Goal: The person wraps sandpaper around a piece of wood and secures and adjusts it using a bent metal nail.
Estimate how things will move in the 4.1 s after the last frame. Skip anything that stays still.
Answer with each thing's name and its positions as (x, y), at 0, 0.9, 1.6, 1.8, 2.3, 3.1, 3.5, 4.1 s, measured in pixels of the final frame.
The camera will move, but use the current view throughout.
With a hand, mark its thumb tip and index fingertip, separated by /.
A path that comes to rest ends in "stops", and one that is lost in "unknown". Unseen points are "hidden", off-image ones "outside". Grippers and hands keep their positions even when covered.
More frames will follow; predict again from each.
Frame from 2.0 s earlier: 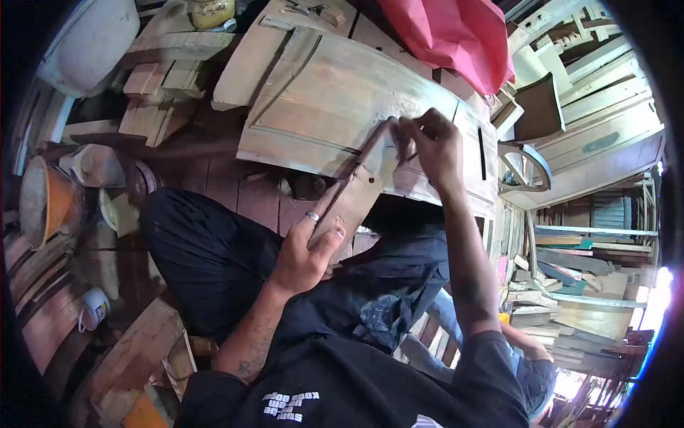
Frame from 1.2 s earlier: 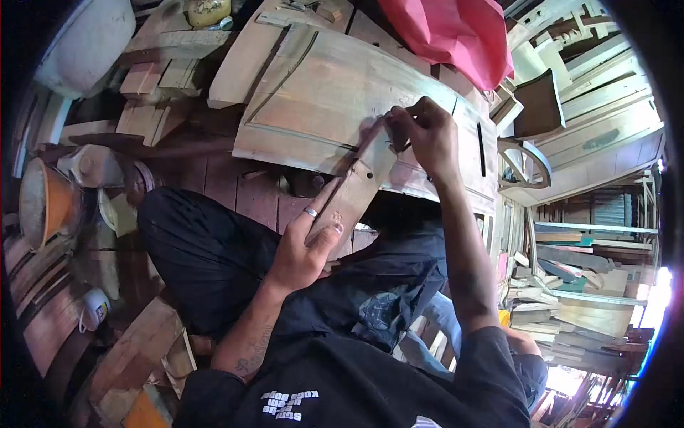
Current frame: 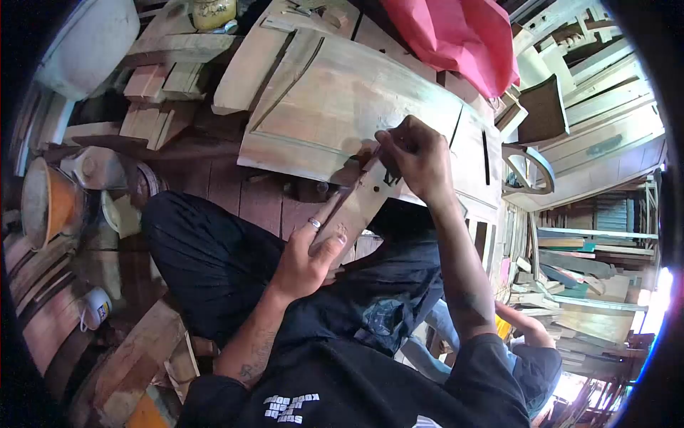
wooden stick with sandpaper-wrapped end: (359, 205) (369, 207) (371, 213) (376, 209) (379, 209) (382, 211) (381, 220) (363, 177)
small wooden gauge block with bent nail: (392, 158) (411, 157) (400, 179) (413, 164) (423, 159) (426, 164) (411, 185) (469, 161)
left hand: (340, 233)/(338, 193) (350, 236)/(348, 202) (355, 239)/(350, 204) (354, 239)/(348, 205) (356, 239)/(349, 204) (361, 241)/(355, 205) (363, 246)/(359, 210) (351, 228)/(338, 186)
right hand: (387, 132)/(398, 140) (401, 133)/(411, 146) (393, 154)/(405, 159) (403, 144)/(413, 153) (420, 131)/(423, 141) (417, 139)/(424, 149) (406, 161)/(415, 159) (480, 138)/(468, 139)

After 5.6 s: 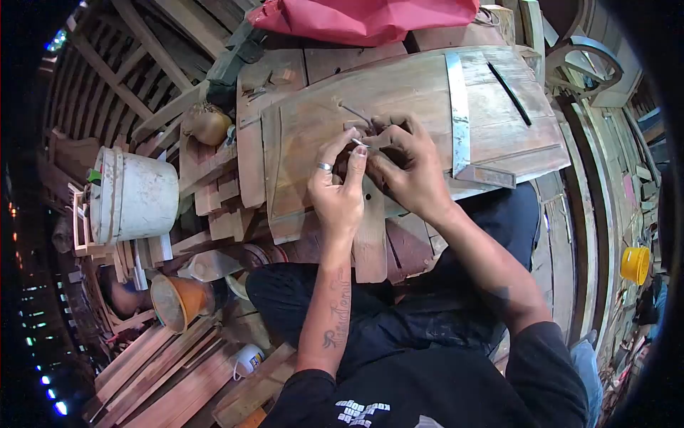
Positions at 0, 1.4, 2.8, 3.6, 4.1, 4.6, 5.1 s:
wooden stick with sandpaper-wrapped end: (369, 209) (369, 209) (369, 209) (364, 215) (382, 217) (374, 221) (358, 227)
small wooden gauge block with bent nail: (376, 134) (385, 134) (379, 154) (416, 147) (414, 143) (415, 146) (416, 156)
left hand: (360, 150)/(353, 132) (355, 148)/(347, 132) (335, 175)/(331, 161) (360, 268)/(341, 247) (396, 277)/(374, 247) (366, 304)/(369, 303) (328, 323)/(337, 319)
right hand: (371, 156)/(377, 139) (371, 152)/(387, 135) (384, 153)/(373, 146) (413, 131)/(410, 133) (408, 128)/(413, 129) (401, 138)/(405, 139) (411, 151)/(401, 144)

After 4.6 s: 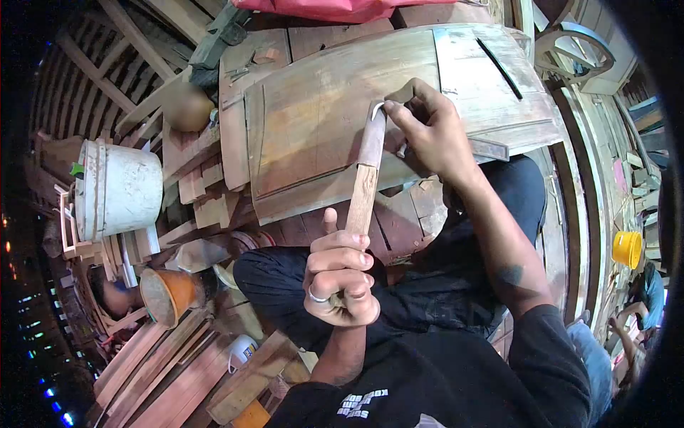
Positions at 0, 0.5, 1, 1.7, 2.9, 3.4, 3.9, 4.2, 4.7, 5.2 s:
wooden stick with sandpaper-wrapped end: (364, 187) (347, 194) (349, 194) (353, 194) (345, 195) (363, 200) (361, 203) (353, 201) stops
small wooden gauge block with bent nail: (404, 116) (405, 124) (404, 127) (407, 126) (393, 145) (410, 135) (411, 124) (404, 128) (402, 130) (404, 124)
left hand: (360, 278)/(362, 278) (319, 301)/(328, 298) (325, 307)/(332, 300) (330, 303)/(335, 300) (323, 291)/(337, 292) (371, 292)/(368, 292) (366, 296)/(362, 294) (343, 295)/(342, 292) (354, 302)/(349, 296) (348, 302)/(346, 300)
right hand: (389, 108)/(393, 109) (401, 119)/(389, 113) (401, 129)/(388, 122) (405, 119)/(399, 119) (389, 144)/(382, 123) (396, 121)/(397, 128) (389, 118)/(405, 131) (381, 133)/(402, 145) (378, 139)/(402, 148) (382, 128)/(399, 137)

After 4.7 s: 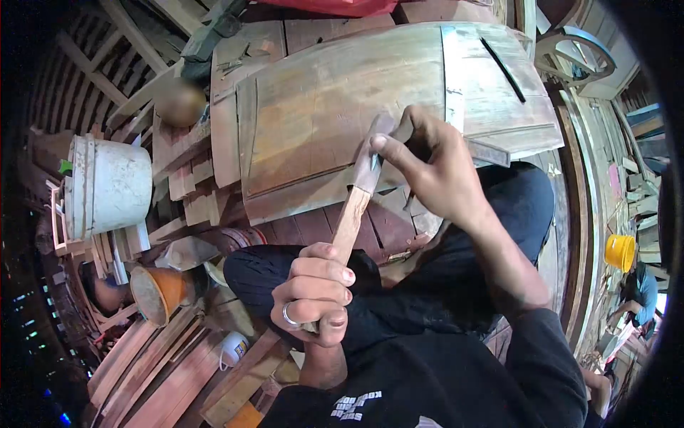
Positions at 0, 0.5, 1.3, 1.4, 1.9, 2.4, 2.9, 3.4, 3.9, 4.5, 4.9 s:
small wooden gauge block with bent nail: (403, 131) (405, 124) (414, 120) (425, 114) (410, 110) (405, 115) (400, 123) (393, 136) (400, 129) (392, 141) (407, 111)
left hand: (350, 313)/(345, 306) (344, 313)/(342, 310) (357, 320)/(349, 311) (352, 317)/(345, 311) (346, 317)/(342, 310) (355, 320)/(346, 312) (349, 319)/(345, 310) (346, 313)/(342, 311) (335, 319)/(336, 310) (333, 314)/(337, 306) (332, 313)/(337, 306)
right hand: (377, 140)/(403, 150) (382, 128)/(399, 138) (398, 123)/(417, 136) (404, 116)/(420, 134) (389, 112)/(408, 126) (382, 118)/(401, 130) (379, 124)/(399, 132) (372, 143)/(394, 143) (380, 133)/(398, 131) (368, 144)/(389, 148) (384, 113)/(402, 120)

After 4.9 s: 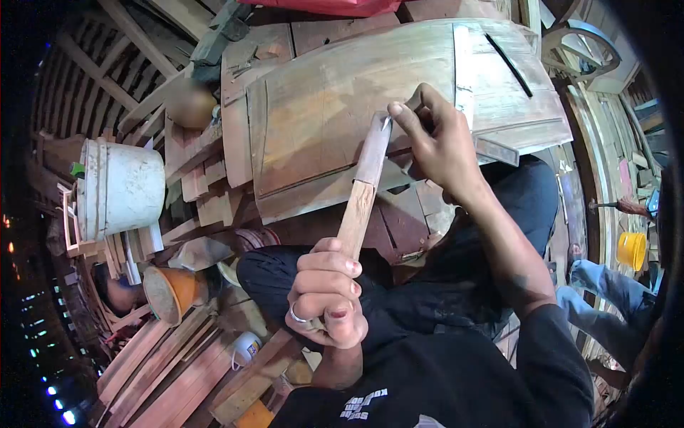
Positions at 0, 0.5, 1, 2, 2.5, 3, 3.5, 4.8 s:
wooden stick with sandpaper-wrapped end: (360, 203) (355, 200) (353, 200) (356, 200) (366, 183) (357, 203) (355, 202) (349, 196)
small wooden gauge block with bent nail: (414, 108) (403, 114) (400, 114) (405, 122) (430, 87) (409, 103) (406, 116) (408, 137)
left hand: (341, 307)/(346, 300) (331, 305)/(337, 301) (326, 302)/(334, 299) (329, 305)/(338, 299) (359, 282)/(361, 279) (334, 312)/(341, 302) (328, 310)/(336, 303) (304, 294)/(320, 295)
right hand: (391, 111)/(409, 117) (380, 118)/(401, 126) (378, 118)/(398, 124) (375, 131)/(398, 137) (404, 91)/(420, 102) (385, 108)/(407, 118) (381, 122)/(403, 131) (381, 141)/(402, 155)

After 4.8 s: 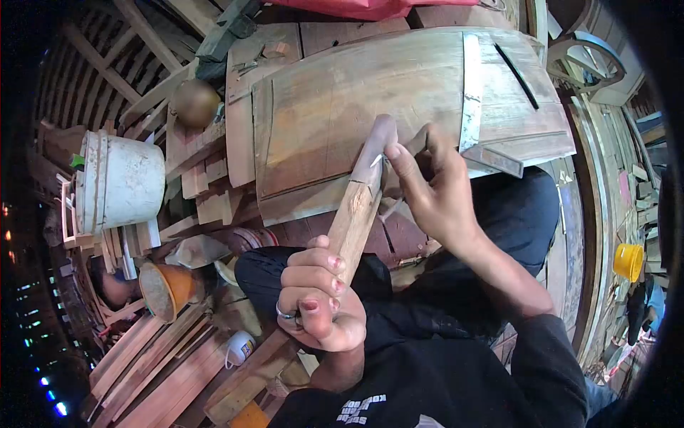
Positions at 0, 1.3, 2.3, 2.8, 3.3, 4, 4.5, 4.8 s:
wooden stick with sandpaper-wrapped end: (358, 203) (360, 207) (359, 207) (365, 176) (371, 181) (364, 180) (368, 179) (377, 181)
small wooden gauge block with bent nail: (417, 146) (406, 139) (421, 111) (439, 101) stops
left hand: (309, 301)/(325, 302) (315, 303)/(329, 303) (318, 298)/(332, 298) (301, 267)/(332, 258) (321, 274)/(338, 266) (301, 274)/(322, 274) (309, 284)/(330, 282) (334, 291)/(345, 281)
right hand: (390, 149)/(409, 163) (385, 147)/(403, 154) (398, 109)/(418, 121) (420, 99)/(426, 108) (406, 101)/(427, 118) (405, 106)/(419, 116) (408, 106)/(423, 123) (407, 107)/(425, 123)

